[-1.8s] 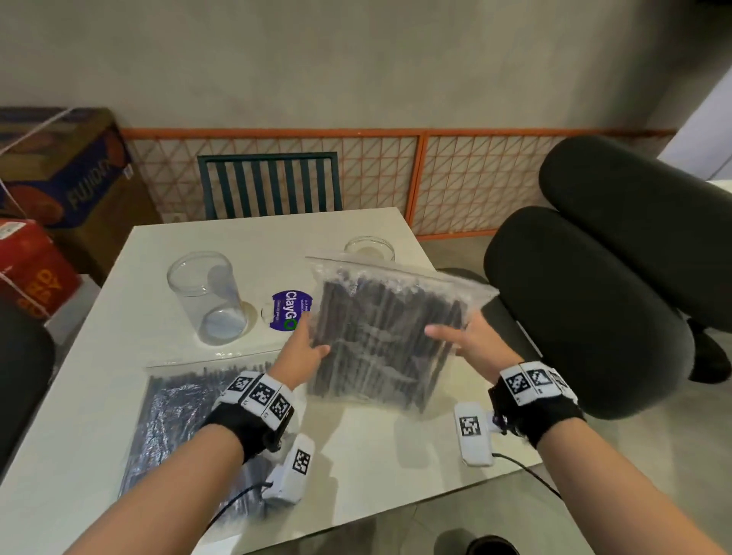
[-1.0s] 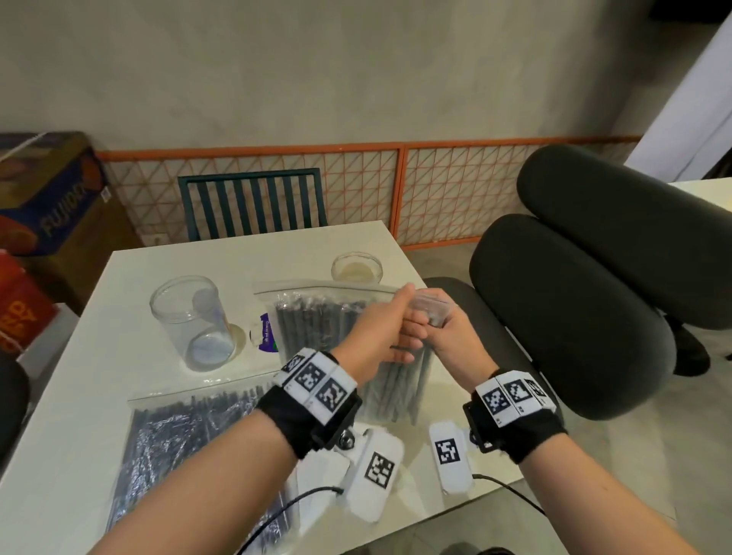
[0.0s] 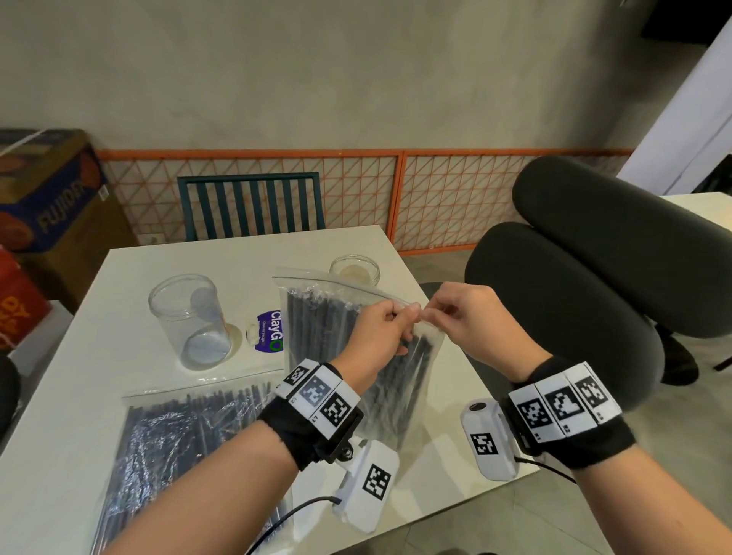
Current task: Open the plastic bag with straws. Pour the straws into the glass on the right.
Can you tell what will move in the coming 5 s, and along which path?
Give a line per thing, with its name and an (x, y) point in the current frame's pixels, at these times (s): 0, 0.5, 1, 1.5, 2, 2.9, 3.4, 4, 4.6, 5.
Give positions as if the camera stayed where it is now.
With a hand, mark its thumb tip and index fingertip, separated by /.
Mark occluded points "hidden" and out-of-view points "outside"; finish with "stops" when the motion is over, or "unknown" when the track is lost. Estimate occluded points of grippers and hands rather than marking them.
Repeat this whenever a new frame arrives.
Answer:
clear plastic zip bag: (349, 349) (343, 352) (380, 364) (365, 361) (370, 360) (363, 376) (359, 373) (366, 360) (357, 359) (355, 349)
bunch of wrapped black straws: (349, 355) (343, 358) (380, 369) (367, 371) (372, 369) (365, 370) (361, 371) (369, 356) (360, 339) (355, 328)
left hand: (416, 303)/(417, 321) (416, 316)/(421, 335) (365, 299)/(371, 315) (395, 316)/(403, 335) (356, 303)/(362, 313) (315, 354)/(317, 360) (342, 297)/(320, 255) (339, 295)/(337, 338) (314, 309)/(330, 312) (326, 354)/(334, 339)
right hand: (419, 310)/(427, 317) (420, 300)/(417, 307) (429, 293)/(423, 300) (424, 294)/(414, 295) (407, 288)/(396, 293) (412, 279)/(401, 284) (385, 282)/(378, 290) (409, 312)/(406, 317) (399, 327)/(403, 340) (389, 346)/(388, 332)

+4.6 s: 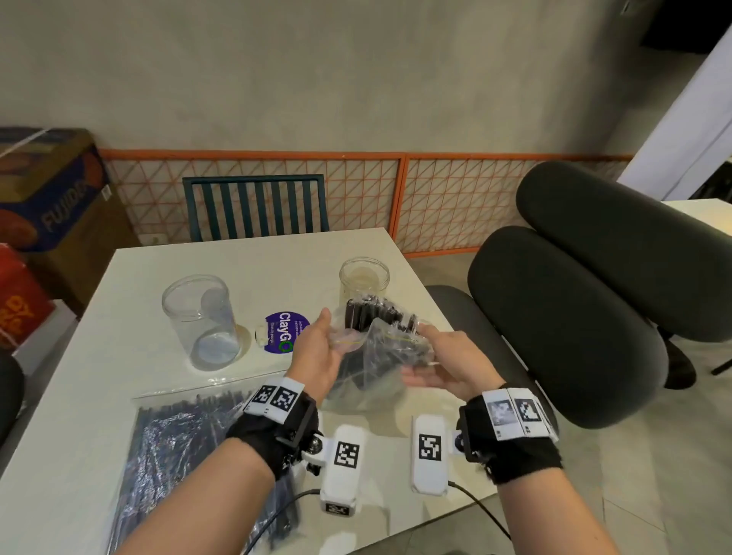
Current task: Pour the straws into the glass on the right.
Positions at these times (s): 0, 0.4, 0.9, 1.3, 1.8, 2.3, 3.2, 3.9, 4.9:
clear plastic zip bag: (373, 360) (370, 351) (370, 369) (371, 371) (364, 387) (362, 371) (338, 207) (370, 174) (356, 195)
bunch of wrapped black straws: (375, 341) (370, 330) (372, 341) (378, 350) (369, 358) (359, 351) (345, 255) (373, 192) (359, 212)
left hand: (330, 310)/(345, 314) (341, 356)/(350, 341) (337, 320)/(335, 330) (315, 329)/(326, 342) (325, 349)/(321, 349) (340, 330)/(358, 352) (345, 247)/(348, 239) (372, 211)/(365, 195) (359, 223)/(347, 207)
right hand: (414, 329)/(417, 342) (403, 348)/(402, 334) (412, 335)/(405, 316) (412, 368)/(399, 358) (412, 369)/(392, 355) (380, 321)/(382, 352) (362, 252)/(360, 246) (367, 210)/(390, 183) (367, 229)/(372, 203)

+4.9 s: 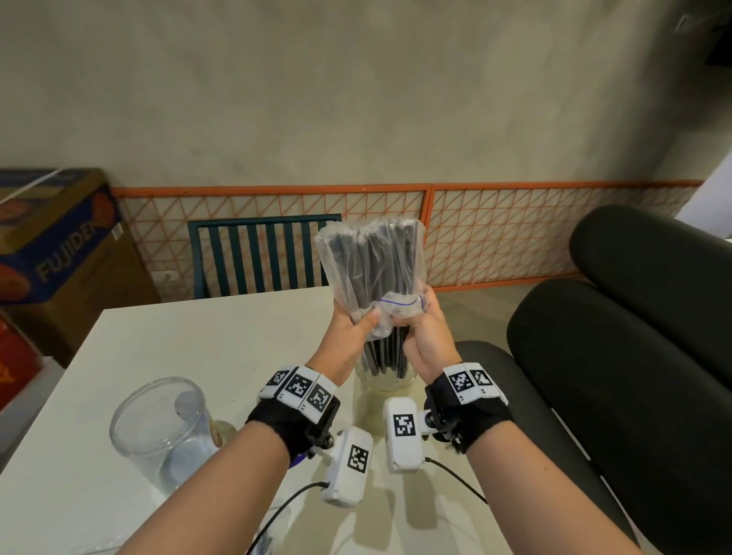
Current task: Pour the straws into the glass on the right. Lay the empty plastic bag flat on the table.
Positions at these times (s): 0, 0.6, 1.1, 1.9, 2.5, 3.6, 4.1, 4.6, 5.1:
clear plastic zip bag: (376, 272) (351, 275) (358, 277) (375, 304) (389, 331) (390, 255) (451, 420) (471, 474) (461, 477)
bunch of wrapped black straws: (380, 298) (362, 302) (366, 307) (374, 322) (381, 356) (388, 380) stops
left hand: (379, 311)/(364, 283) (358, 306)/(351, 292) (358, 311)/(356, 296) (385, 329)/(362, 290) (404, 323)/(401, 295) (322, 194)/(349, 210) (414, 314)/(429, 335) (401, 478)/(401, 474) (356, 495)/(366, 510)
right hand: (390, 318)/(397, 287) (384, 346)/(366, 291) (383, 313)/(370, 295) (393, 360)/(396, 296) (389, 331)/(407, 276) (436, 331)/(438, 275) (500, 372)/(558, 257) (508, 362)/(509, 364) (536, 355)/(533, 365)

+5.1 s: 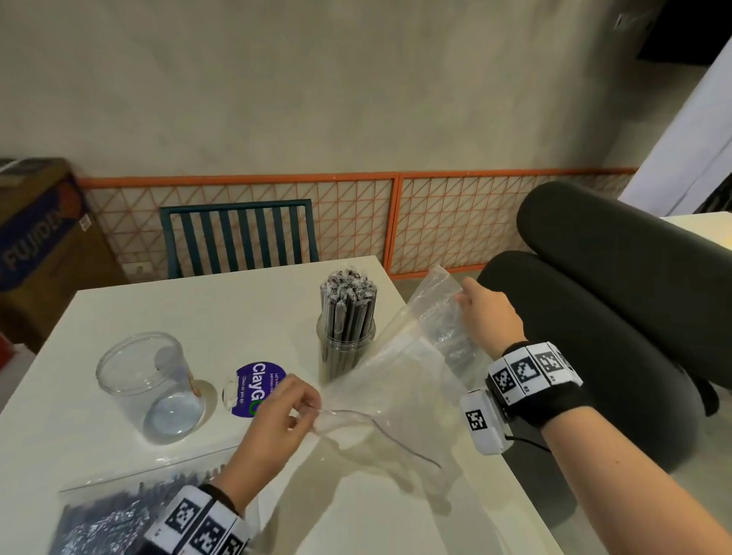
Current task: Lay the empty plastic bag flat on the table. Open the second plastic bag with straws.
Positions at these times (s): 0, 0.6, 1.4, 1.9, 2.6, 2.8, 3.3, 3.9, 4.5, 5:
clear plastic zip bag: (398, 383) (394, 385) (373, 377) (364, 433) (370, 501) (369, 502) (367, 495) stops
clear plastic zip bag: (126, 513) (126, 513) (126, 513) (126, 513) (126, 513) (126, 513) (126, 513) outside hidden hidden
bunch of wrapped black straws: (124, 521) (124, 521) (124, 521) (124, 521) (124, 521) (124, 521) (124, 521) outside hidden hidden
left hand: (316, 410)/(322, 414) (390, 320)/(391, 304) (346, 385)/(330, 376) (293, 446)/(297, 444) outside/(358, 460) outside/(354, 467) (175, 474)/(162, 446) outside (57, 441)/(58, 473) (53, 442)/(64, 483)
right hand: (463, 293)/(461, 300) (413, 293)/(406, 258) (458, 411)/(460, 424) (468, 493)/(484, 488) (398, 540)/(380, 454) (399, 553)/(385, 456) (250, 477)/(275, 424) (184, 492)/(192, 478) (92, 493)/(78, 462) (56, 461)/(78, 453)

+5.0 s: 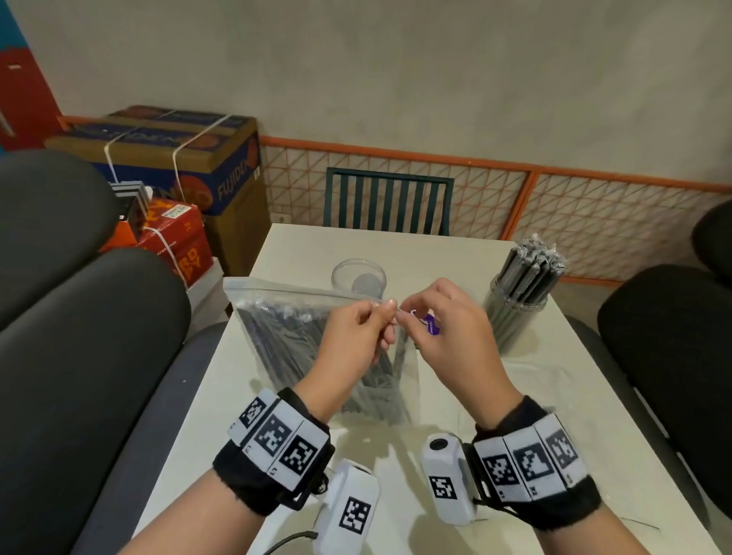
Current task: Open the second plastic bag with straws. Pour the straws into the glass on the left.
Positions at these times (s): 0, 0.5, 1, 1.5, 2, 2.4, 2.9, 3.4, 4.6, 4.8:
clear plastic zip bag: (320, 347) (318, 343) (335, 338) (342, 338) (353, 328) (361, 326) (346, 322) (340, 320) (354, 329) (357, 321)
bunch of wrapped black straws: (320, 355) (318, 352) (334, 349) (341, 347) (350, 338) (360, 337) (344, 330) (331, 320) (354, 327) (359, 316)
left hand: (393, 298)/(400, 325) (401, 312)/(407, 338) (365, 304)/(377, 321) (340, 281)/(352, 291) (356, 275)/(370, 294) (328, 286)/(339, 302) (306, 286)/(316, 301) (312, 270)/(316, 290) (346, 314)/(331, 296) (331, 317)/(321, 306)
right hand: (395, 310)/(401, 311) (410, 294)/(406, 292) (426, 274)/(421, 281) (376, 281)/(372, 287) (367, 276)/(356, 276) (383, 263)/(375, 268) (366, 255)/(356, 262) (348, 265)/(345, 273) (407, 305)/(415, 296) (420, 329)/(421, 308)

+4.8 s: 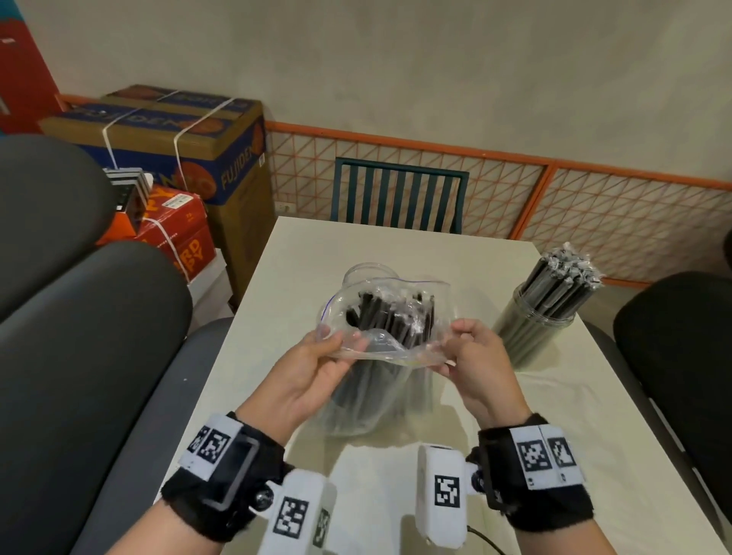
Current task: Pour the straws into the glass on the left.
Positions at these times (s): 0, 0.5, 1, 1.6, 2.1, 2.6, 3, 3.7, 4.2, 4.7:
clear plastic zip bag: (381, 355) (379, 362) (370, 386) (378, 385) (380, 392) (383, 410) (403, 282) (374, 158) (373, 189) (375, 216)
bunch of wrapped black straws: (383, 349) (379, 362) (370, 369) (378, 357) (374, 383) (384, 381) (389, 319) (381, 189) (375, 212) (370, 233)
left hand: (345, 334)/(334, 323) (339, 328)/(347, 338) (329, 332)/(337, 343) (320, 381)/(331, 364) (331, 391)/(346, 377) (363, 373)/(375, 381) (346, 243)/(379, 269) (390, 198)/(372, 182) (380, 219)/(369, 210) (372, 220)/(359, 193)
right hand: (442, 349)/(445, 328) (420, 322)/(415, 311) (419, 334)/(413, 329) (425, 357)/(415, 358) (427, 356)/(394, 367) (414, 377)/(401, 380) (433, 259)/(431, 260) (384, 203)/(400, 176) (388, 227)/(394, 209) (389, 278)/(396, 221)

